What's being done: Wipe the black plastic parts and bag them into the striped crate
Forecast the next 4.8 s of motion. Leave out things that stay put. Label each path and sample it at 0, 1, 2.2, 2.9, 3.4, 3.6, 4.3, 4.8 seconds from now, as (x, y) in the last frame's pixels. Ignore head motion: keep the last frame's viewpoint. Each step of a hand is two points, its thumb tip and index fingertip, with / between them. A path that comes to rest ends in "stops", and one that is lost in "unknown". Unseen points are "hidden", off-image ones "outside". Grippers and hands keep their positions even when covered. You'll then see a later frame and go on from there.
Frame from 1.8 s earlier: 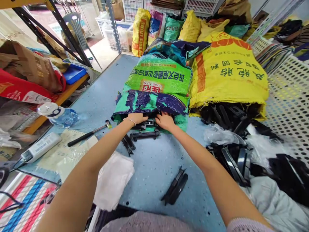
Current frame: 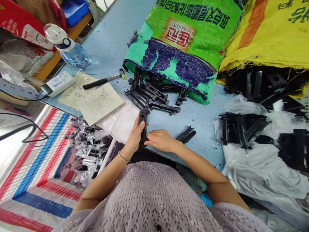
black plastic part: (186, 136) (186, 136) (186, 136) (186, 136) (186, 136) (186, 136) (185, 134) (191, 125)
black plastic part: (143, 127) (171, 139) (171, 139) (171, 139) (174, 138) (175, 138) (178, 137) (184, 127)
black plastic part: hidden (145, 124) (164, 137) (164, 137) (167, 138) (168, 138) (171, 139) (176, 128)
black plastic part: (163, 108) (163, 108) (149, 123) (156, 131) (159, 131) (160, 131) (164, 131) (168, 119)
black plastic part: (182, 96) (182, 96) (182, 96) (184, 97) (155, 124) (150, 125) (157, 131) (147, 148)
left hand: (143, 121)/(143, 114) (146, 116)/(150, 118) (152, 116)/(153, 119) (157, 127)/(153, 115) (155, 116)/(159, 122) (149, 116)/(156, 120) (159, 128)/(155, 119) (154, 133)/(159, 145)
right hand: (144, 144)/(150, 143) (153, 123)/(154, 126) (159, 105)/(157, 118) (183, 94)/(187, 97) (159, 113)/(161, 114) (156, 103)/(156, 112) (180, 137)/(187, 125) (167, 138)/(153, 131)

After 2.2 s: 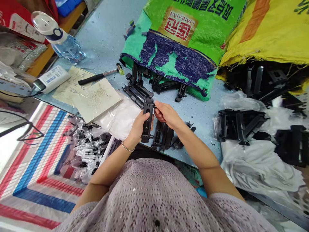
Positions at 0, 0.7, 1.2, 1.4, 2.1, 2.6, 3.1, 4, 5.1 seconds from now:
black plastic part: (187, 131) (187, 131) (187, 131) (187, 131) (184, 131) (185, 124) stops
black plastic part: (168, 137) (168, 137) (171, 135) (173, 135) (177, 134) (183, 124) stops
black plastic part: (159, 135) (159, 135) (164, 136) (165, 136) (170, 136) (174, 125) stops
black plastic part: (147, 121) (155, 128) (158, 128) (159, 128) (163, 128) (167, 116) (167, 116) (167, 116) (166, 121)
black plastic part: (182, 92) (184, 93) (153, 121) (149, 122) (156, 128) (145, 145) (149, 107) (124, 124) hidden
small clear plastic bag: hidden hidden hidden hidden hidden (126, 120) (125, 121) (117, 124) hidden
left hand: (150, 113)/(152, 116) (156, 124)/(152, 112) (153, 113)/(158, 119) (147, 113)/(154, 117) (157, 125)/(154, 116) (152, 130)/(158, 142) (130, 123)/(127, 125) (126, 144)/(135, 133) (104, 148)/(102, 150)
right hand: (158, 101)/(156, 115) (182, 91)/(186, 94) (157, 110)/(159, 111) (155, 100)/(154, 109) (178, 134)/(185, 122) (165, 135)/(152, 129) (153, 117)/(148, 117) (135, 132)/(137, 136) (170, 110)/(163, 114)

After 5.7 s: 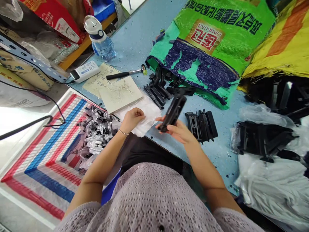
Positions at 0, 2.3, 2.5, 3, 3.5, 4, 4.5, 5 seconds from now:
black plastic part: (193, 126) (190, 132) (177, 121) (165, 108) (156, 111) (149, 122) (105, 148) hidden
small clear plastic bag: hidden (143, 116) (144, 118) (144, 119) (142, 119) (144, 117) (115, 144) hidden
left hand: (146, 117)/(142, 116) (124, 143)/(114, 146) (141, 129)/(139, 131) (146, 116)/(141, 114) (136, 114)/(141, 116) (142, 128)/(154, 118) (106, 147)/(113, 139) (115, 144)/(113, 142)
right hand: (166, 126)/(161, 119) (193, 123)/(187, 125) (184, 128)/(186, 122) (165, 117)/(160, 112) (154, 121)/(153, 116) (152, 128)/(154, 118) (163, 145)/(154, 131) (202, 122)/(192, 122)

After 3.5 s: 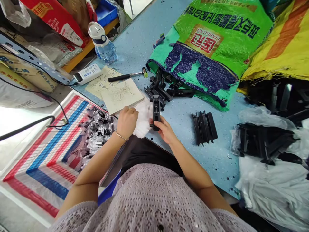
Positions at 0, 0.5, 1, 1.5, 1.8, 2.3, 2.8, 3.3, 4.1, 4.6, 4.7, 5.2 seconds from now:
black plastic part: (211, 127) (211, 127) (211, 127) (211, 127) (211, 127) (211, 127) (211, 127) (211, 127) (211, 127) (192, 123) (185, 122) (180, 121)
black plastic part: (202, 128) (202, 128) (202, 128) (198, 129) (176, 128) (161, 110) (155, 113) (151, 122) (100, 151) hidden hidden hidden
black plastic part: (156, 112) (149, 123) (106, 148) hidden hidden hidden hidden hidden hidden hidden hidden hidden
small clear plastic bag: (142, 120) (144, 118) (115, 145) hidden hidden hidden hidden hidden hidden hidden hidden hidden
small clear plastic bag: hidden hidden (143, 119) (143, 119) (147, 119) (145, 120) (142, 120) (146, 115) (104, 149) hidden hidden hidden
left hand: (137, 115)/(142, 117) (142, 129)/(154, 119) (107, 147)/(114, 140) (116, 144)/(113, 143) (144, 126)/(144, 128) (145, 117)/(143, 116) (136, 116)/(140, 118) (138, 125)/(149, 113) (104, 156)/(105, 151) (124, 145)/(121, 148) (134, 135)/(132, 140) (146, 115)/(142, 113)
right hand: (154, 122)/(153, 117) (152, 128)/(154, 119) (163, 146)/(154, 132) (202, 123)/(192, 123) (185, 130)/(182, 124) (163, 117)/(157, 117) (156, 118)/(153, 118) (154, 124)/(151, 122) (182, 128)/(177, 122) (192, 131)/(184, 132) (189, 131)/(183, 131) (180, 127)/(178, 119)

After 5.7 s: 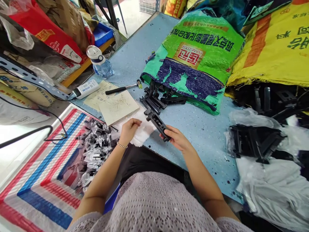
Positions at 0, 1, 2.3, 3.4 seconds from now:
black plastic part: (158, 124) (146, 129) hidden hidden
black plastic part: hidden hidden (164, 102) (176, 131)
left hand: (138, 125)/(139, 124) (150, 146)/(161, 134) (133, 143)/(134, 144) (178, 130)/(177, 124)
right hand: (165, 131)/(159, 127) (149, 139)/(147, 128) (164, 101)/(165, 107) (181, 115)/(176, 116)

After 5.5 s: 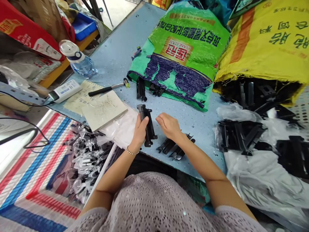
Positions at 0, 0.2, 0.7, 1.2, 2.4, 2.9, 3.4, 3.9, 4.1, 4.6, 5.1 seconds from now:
black plastic part: (180, 148) (180, 148) (180, 148) (180, 148) (180, 148) (180, 148) (180, 148) (188, 132) (190, 123) (190, 120) (190, 120)
black plastic part: (168, 144) (168, 144) (168, 144) (168, 144) (168, 144) (168, 144) (168, 144) (178, 132) (181, 127) stops
black plastic part: (146, 125) (151, 130) (157, 130) (165, 147) (165, 147) (165, 147) (165, 147) (171, 130) (172, 122) stops
black plastic part: hidden hidden hidden (149, 117) (156, 143) (156, 143) (156, 143) (165, 122) (163, 112) stops
black plastic part: (141, 89) (141, 89) (141, 89) (141, 89) (140, 88) (139, 128) (144, 128) (156, 125) (152, 123) (158, 124) (139, 122)
left hand: (147, 117)/(146, 112) (153, 121)/(153, 114) (159, 123)/(157, 122) (144, 109)/(153, 112) (152, 125)/(152, 121) (141, 118)/(144, 119) (144, 117)/(147, 121) (159, 114)/(160, 116) (150, 111)/(154, 114) (136, 131)/(135, 132) (127, 130)/(129, 130)
right hand: (155, 119)/(157, 123) (154, 110)/(156, 117) (159, 107)/(159, 110) (156, 126)/(153, 123) (140, 95)/(141, 93) (147, 119)/(150, 117) (156, 143)/(159, 150) (183, 128)/(187, 118) (184, 121)/(188, 113) (157, 134)/(156, 129) (141, 131)/(138, 127)

